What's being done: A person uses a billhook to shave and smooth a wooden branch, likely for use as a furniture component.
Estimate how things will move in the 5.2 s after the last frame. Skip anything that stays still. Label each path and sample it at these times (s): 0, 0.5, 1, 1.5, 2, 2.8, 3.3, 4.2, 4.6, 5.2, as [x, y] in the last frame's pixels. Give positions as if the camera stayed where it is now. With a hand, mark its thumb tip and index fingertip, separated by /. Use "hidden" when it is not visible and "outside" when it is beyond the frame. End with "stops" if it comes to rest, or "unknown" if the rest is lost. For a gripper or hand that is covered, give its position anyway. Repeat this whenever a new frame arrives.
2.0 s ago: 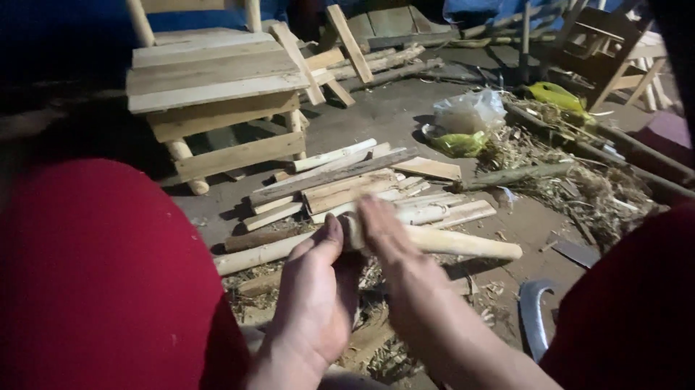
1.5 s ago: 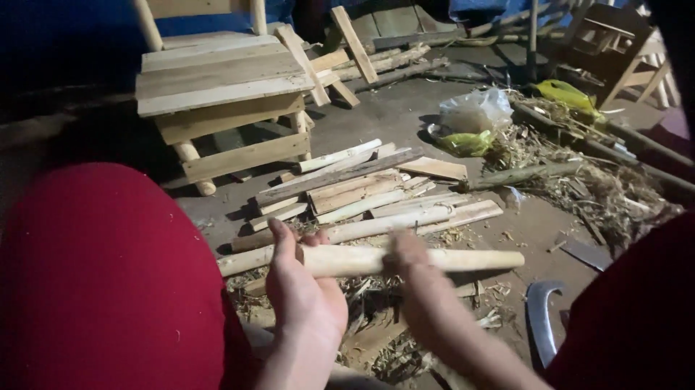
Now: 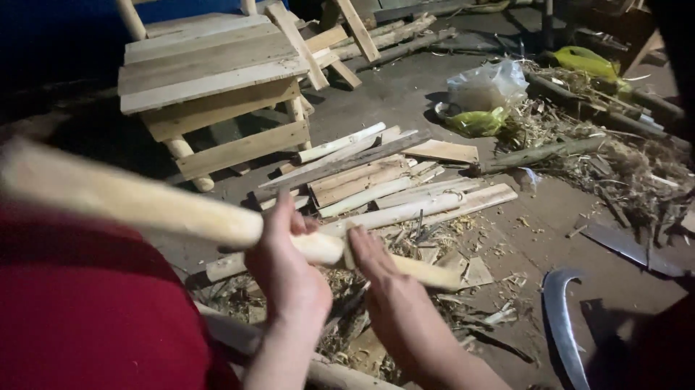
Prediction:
smooth peeled wooden stick: [277, 236] [241, 236] [225, 245] [210, 245] [219, 242] [253, 256] [260, 242] [265, 240] [269, 238] [270, 233]
small brown piece of sandpaper: [350, 249] [353, 267] [374, 293] [311, 271] [348, 277] [372, 259] [371, 261] [343, 246] [359, 253] [397, 264]
left hand: [281, 194]/[282, 209] [242, 194]/[260, 230] [263, 216]/[265, 240] [256, 219]/[243, 231] [265, 213]/[270, 243] [286, 229]/[290, 226] [307, 224]/[303, 225] [308, 221]/[314, 215] [314, 223]/[320, 207] [320, 225]/[310, 232]
right hand: [384, 280]/[370, 232] [367, 277]/[347, 255] [360, 282]/[345, 282] [334, 294]/[312, 257] [350, 288]/[336, 273] [375, 244]/[352, 256] [379, 275]/[367, 245] [369, 283]/[346, 228] [376, 282]/[359, 231] [396, 280]/[395, 247]

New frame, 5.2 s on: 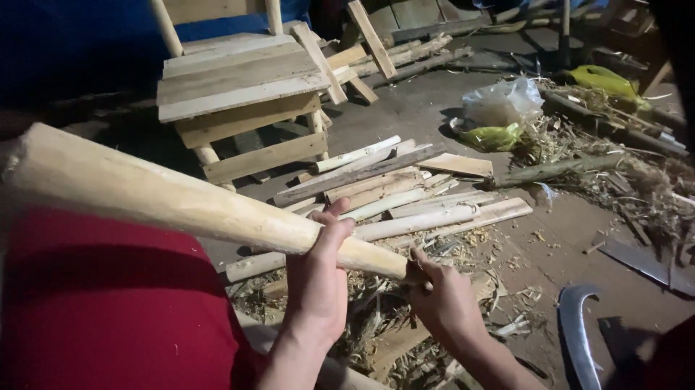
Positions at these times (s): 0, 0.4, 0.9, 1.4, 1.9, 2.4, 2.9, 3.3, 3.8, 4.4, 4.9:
smooth peeled wooden stick: [299, 235] [299, 231] [290, 242] [285, 232] [297, 229] [308, 222] [310, 216] [310, 217] [302, 220] [301, 222] [295, 232]
small brown piece of sandpaper: [415, 272] [359, 249] [396, 271] [380, 261] [371, 248] [423, 272] [397, 258] [405, 261] [403, 265] [403, 262] [389, 263]
left hand: [344, 229]/[335, 235] [340, 221]/[342, 225] [313, 219]/[317, 225] [329, 214]/[334, 219] [345, 233]/[330, 216] [368, 246]/[339, 195] [376, 249]/[359, 194] [374, 253]/[345, 188] [362, 246]/[339, 192] [364, 248]/[347, 195] [353, 219]/[333, 207]
right hand: [414, 287]/[413, 255] [384, 278]/[363, 237] [385, 264]/[375, 267] [385, 271]/[375, 246] [392, 279]/[370, 233] [421, 277]/[410, 239] [414, 274]/[402, 231] [420, 278]/[399, 250] [410, 272]/[397, 255] [404, 269]/[396, 242] [399, 268]/[388, 235]

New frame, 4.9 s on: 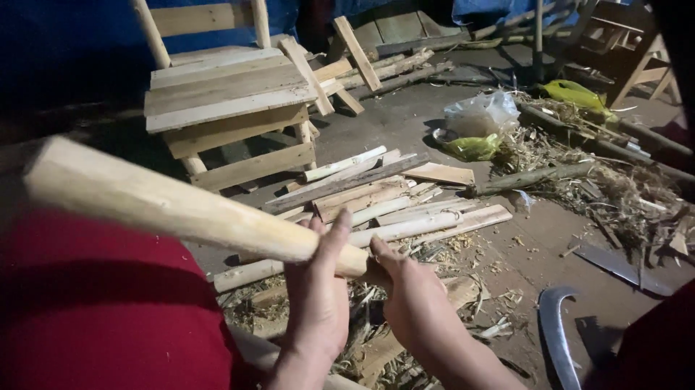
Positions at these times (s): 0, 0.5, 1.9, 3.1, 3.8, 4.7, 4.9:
smooth peeled wooden stick: [282, 241] [298, 210] [336, 164] [339, 175] [339, 174] [358, 182] [352, 189]
small brown piece of sandpaper: [376, 270] [404, 263] [396, 215] [423, 239] [415, 233] [436, 252] [431, 243]
left hand: [339, 228]/[320, 215] [276, 162]/[274, 171] [351, 156]/[358, 167] [360, 164]/[363, 179] [360, 165]/[364, 182] [387, 168]/[386, 187] [397, 167]/[384, 182]
right hand: [385, 275]/[375, 242] [416, 270]/[406, 278] [408, 222]/[382, 192] [423, 240]/[405, 230] [431, 244]/[399, 218] [433, 260]/[438, 263] [429, 245]/[425, 244]

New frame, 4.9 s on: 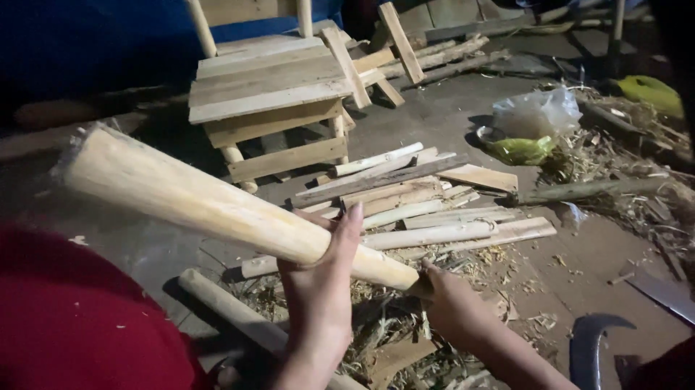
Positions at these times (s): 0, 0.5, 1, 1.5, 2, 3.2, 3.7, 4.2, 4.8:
smooth peeled wooden stick: [299, 241] [313, 218] [314, 214] [314, 208] [317, 208] [312, 213] [330, 226] [323, 215] [315, 245]
small brown piece of sandpaper: [421, 284] [405, 268] [403, 267] [399, 263] [410, 269] [405, 269] [434, 285] [476, 276] [415, 289]
left hand: [354, 219]/[342, 232] [387, 226]/[369, 236] [388, 235]/[367, 235] [388, 229]/[366, 231] [390, 239]/[359, 176] [371, 234]/[327, 175] [396, 260]/[370, 180] [377, 235]/[375, 220] [377, 297]/[379, 257]
right hand: [416, 287]/[416, 282] [417, 290]/[390, 269] [431, 294]/[396, 284] [426, 288]/[393, 282] [430, 285]/[396, 279] [433, 309]/[394, 272] [420, 297]/[419, 300] [485, 306]/[474, 311] [420, 307]/[403, 307]

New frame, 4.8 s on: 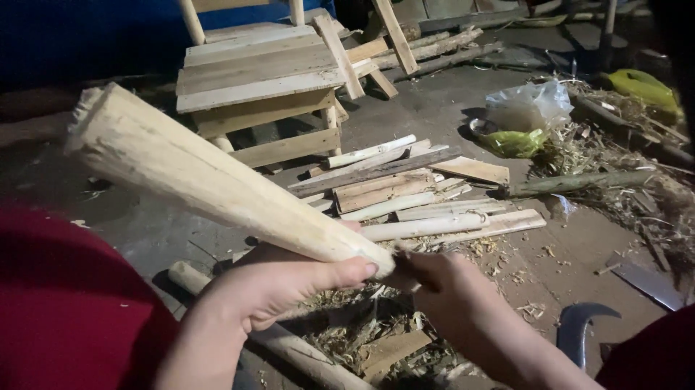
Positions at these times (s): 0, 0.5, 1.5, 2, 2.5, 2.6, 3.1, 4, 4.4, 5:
smooth peeled wooden stick: [299, 230] [300, 203] [312, 179] [307, 166] [311, 166] [310, 174] [332, 165] [308, 143] [322, 162] [330, 182]
small brown piece of sandpaper: [402, 273] [405, 266] [365, 221] [356, 204] [358, 203] [361, 207] [386, 215] [336, 158] [354, 193] [406, 246]
left hand: [361, 280]/[365, 241] [356, 241]/[348, 231] [332, 214]/[313, 191] [334, 217]/[335, 202] [322, 209]/[341, 205] [320, 220]/[317, 215] [348, 200]/[344, 187] [353, 196]/[360, 179] [327, 187]/[344, 172] [350, 204]/[338, 185]
right hand: [406, 290]/[389, 291] [405, 282]/[391, 286] [387, 255]/[350, 231] [382, 233]/[333, 215] [363, 218]/[337, 217] [395, 247]/[349, 227] [390, 222]/[369, 204] [362, 195]/[327, 122] [400, 230]/[354, 156] [408, 232]/[384, 235]

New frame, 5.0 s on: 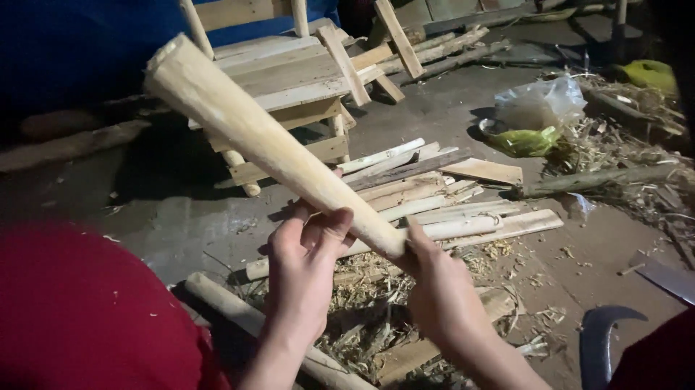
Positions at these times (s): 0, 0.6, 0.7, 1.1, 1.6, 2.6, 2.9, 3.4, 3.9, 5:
smooth peeled wooden stick: [331, 195] [320, 209] [317, 225] [299, 173] [358, 175] [324, 213] [319, 225] [356, 210] [340, 231] [398, 237]
small brown piece of sandpaper: [409, 258] [433, 289] [449, 299] [409, 308] [496, 369] stops
left hand: [351, 217]/[340, 197] [338, 218]/[332, 214] [344, 225]/[341, 211] [308, 154]/[315, 153] [398, 215]/[396, 236] [313, 170]/[308, 173] [310, 167]/[308, 173] [375, 218]/[362, 221] [365, 219]/[368, 239] [307, 226]/[337, 241]
right hand: [413, 241]/[388, 244] [435, 297]/[424, 295] [445, 307]/[446, 307] [380, 345]/[401, 288] [377, 344]/[376, 335] [376, 345]/[386, 332] [369, 377]/[359, 370] [383, 342]/[388, 327] [371, 340]/[368, 319] [422, 267]/[394, 290]

